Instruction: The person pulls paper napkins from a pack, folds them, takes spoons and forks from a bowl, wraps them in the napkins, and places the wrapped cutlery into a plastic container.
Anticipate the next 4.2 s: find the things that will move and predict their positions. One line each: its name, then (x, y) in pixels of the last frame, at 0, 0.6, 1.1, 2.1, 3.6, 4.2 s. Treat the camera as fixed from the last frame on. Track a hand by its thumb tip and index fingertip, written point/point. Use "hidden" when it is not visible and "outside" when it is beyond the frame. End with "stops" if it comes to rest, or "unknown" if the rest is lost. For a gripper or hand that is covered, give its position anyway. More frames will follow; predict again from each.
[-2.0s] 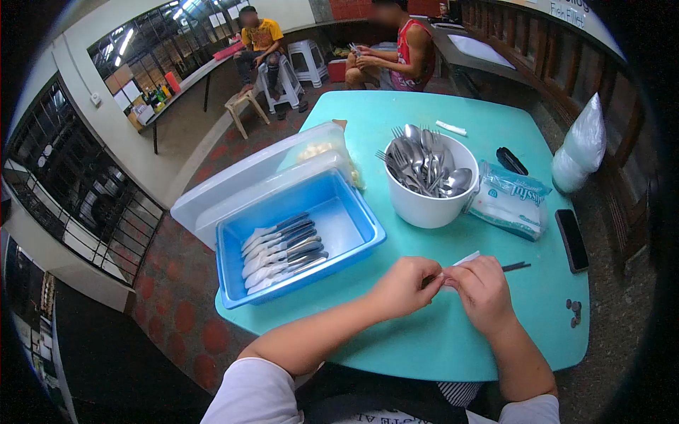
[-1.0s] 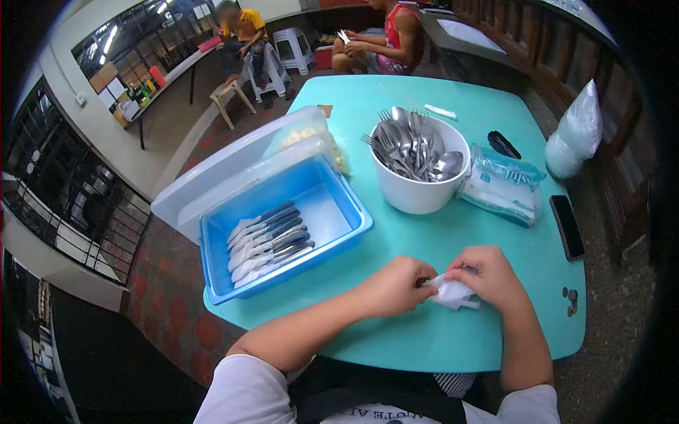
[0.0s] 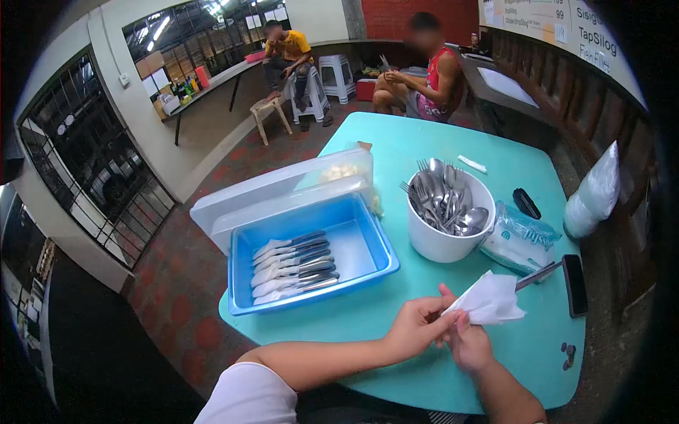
spoon and fork in a white napkin: (488, 298) (484, 299) (465, 282) (458, 314) (441, 326) (444, 333)
left hand: (458, 317)/(464, 307) (448, 322)/(456, 305) (442, 291)/(440, 294) (443, 325)/(439, 323) (445, 340)/(451, 315) (427, 342)/(429, 333)
right hand: (467, 311)/(439, 295) (516, 290)/(489, 288) (462, 322)/(459, 316) (455, 325)/(467, 319) (455, 337)/(452, 326) (445, 345)/(443, 345)

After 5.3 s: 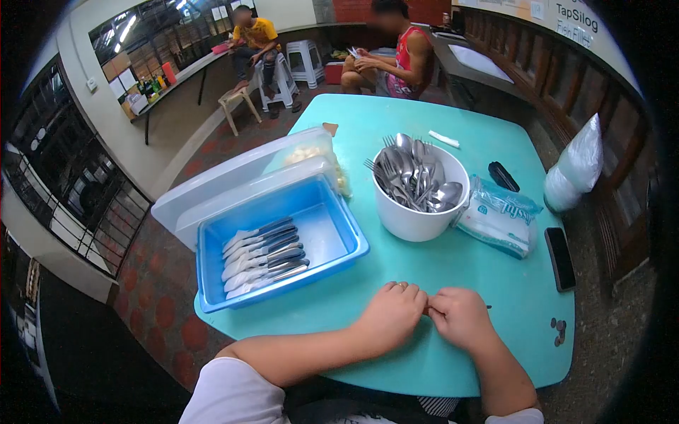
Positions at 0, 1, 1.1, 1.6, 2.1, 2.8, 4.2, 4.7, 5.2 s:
right hand: (430, 311)/(432, 308) (423, 304)/(422, 302) (422, 305)/(419, 302) (420, 308)/(423, 306) (424, 306)/(428, 303) (423, 306)/(425, 301) (426, 308)/(430, 306) (427, 307)/(426, 308) (428, 311)/(432, 306)

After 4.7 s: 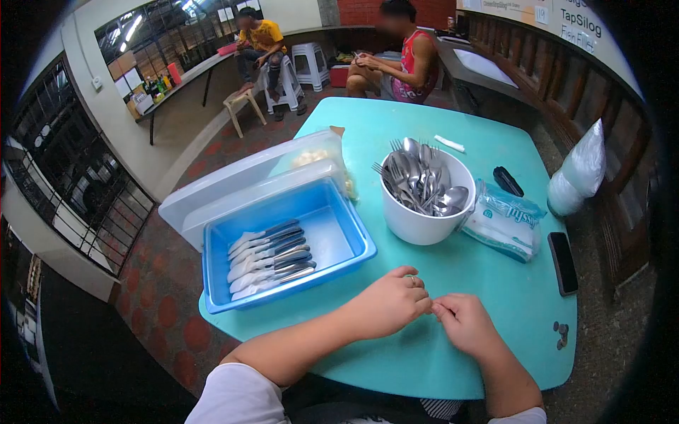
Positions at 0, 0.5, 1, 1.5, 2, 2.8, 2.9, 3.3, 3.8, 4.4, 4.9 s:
spoon and fork in a white napkin: (432, 307) (429, 306) (432, 306) (336, 284) (260, 260) (257, 253) stops
left hand: (420, 311)/(424, 304) (420, 312)/(423, 299) (422, 311)/(427, 300) (433, 325)/(449, 301) (425, 372)/(444, 358) (430, 362)/(449, 334) (432, 363)/(450, 334) (422, 365)/(446, 347) (425, 348)/(444, 341) (424, 325)/(446, 322) (421, 325)/(441, 317)
right hand: (433, 310)/(432, 311) (434, 314)/(437, 309) (437, 305)/(436, 302) (446, 278)/(444, 283) (264, 254)/(255, 250) (259, 262)/(253, 251) (259, 263)/(253, 251) (255, 247)/(251, 237) (435, 270)/(433, 264) (555, 212)/(554, 196) (485, 232)/(482, 217)

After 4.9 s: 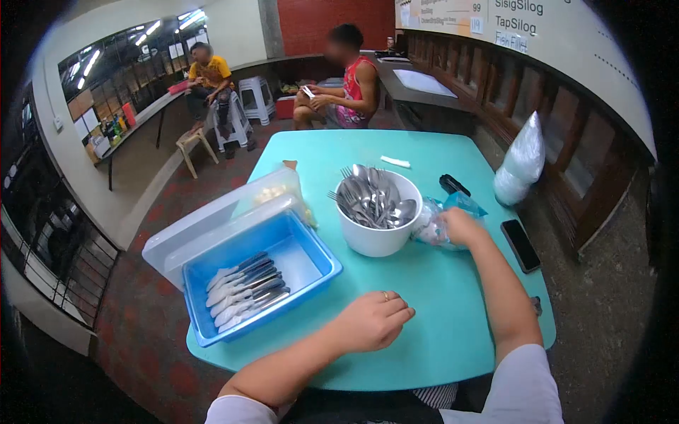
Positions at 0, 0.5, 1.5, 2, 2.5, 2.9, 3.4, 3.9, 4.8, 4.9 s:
right hand: (439, 235)/(434, 222) (444, 230)/(439, 223) (455, 218)/(457, 207) (452, 216)/(454, 210) (453, 217)/(455, 210) (453, 213)/(454, 207) (451, 218)/(451, 212) (458, 213)/(458, 209) (447, 239)/(444, 224) (447, 238)/(446, 224)

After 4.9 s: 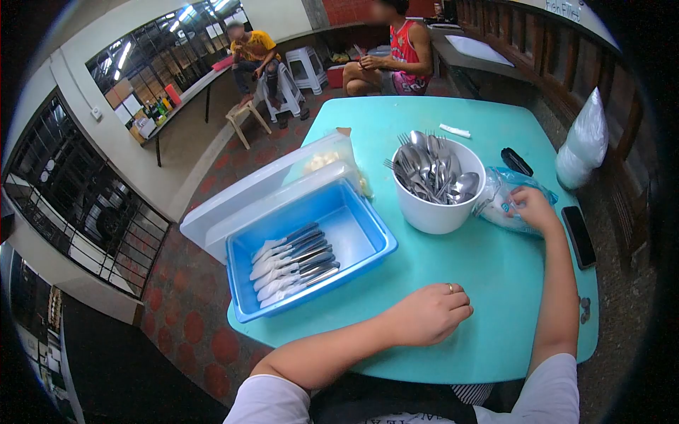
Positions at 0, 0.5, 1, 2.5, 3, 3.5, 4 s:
white paper napkin: hidden hidden hidden (538, 158) (464, 283) (461, 280) (444, 310)
left hand: (453, 323)/(467, 310) (453, 322)/(466, 310) (453, 324)/(465, 312) (450, 314)/(468, 298) (462, 318)/(462, 252) (433, 256)/(427, 225) (440, 271)/(439, 240)
right hand: (508, 219)/(508, 204) (509, 222)/(511, 206) (516, 207)/(513, 201) (566, 153)/(570, 159) (481, 303)/(491, 290) (356, 399)/(315, 391) (439, 304)/(440, 264)

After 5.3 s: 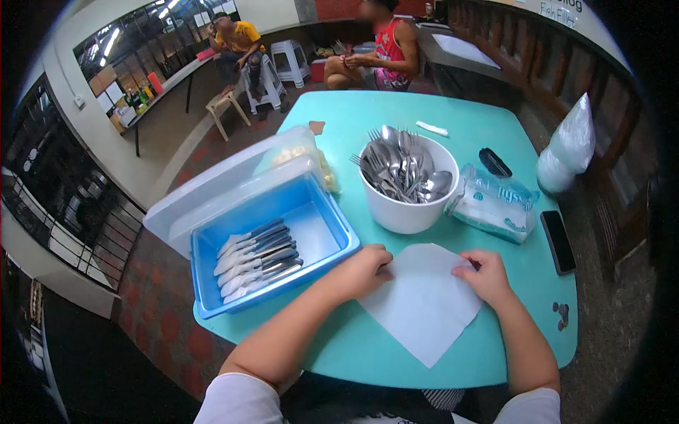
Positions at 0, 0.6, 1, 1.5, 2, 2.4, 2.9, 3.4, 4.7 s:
white paper napkin: (423, 300) (426, 283) (429, 302) (429, 305) (430, 305) (427, 313) (434, 307) (429, 312) (428, 323)
left hand: (389, 279)/(382, 269) (391, 281)/(381, 267) (380, 282)/(387, 276) (377, 290)/(389, 286) (386, 301)/(405, 282) (388, 314)/(412, 282) (383, 315)/(414, 283) (386, 312)/(412, 281) (428, 317)/(429, 309)
right hand: (454, 273)/(459, 260) (457, 267)/(458, 252) (469, 278)/(463, 267) (475, 280)/(464, 281) (477, 282)/(466, 284) (423, 305)/(421, 278) (470, 300)/(483, 273) (418, 314)/(425, 284) (435, 288)/(433, 247)

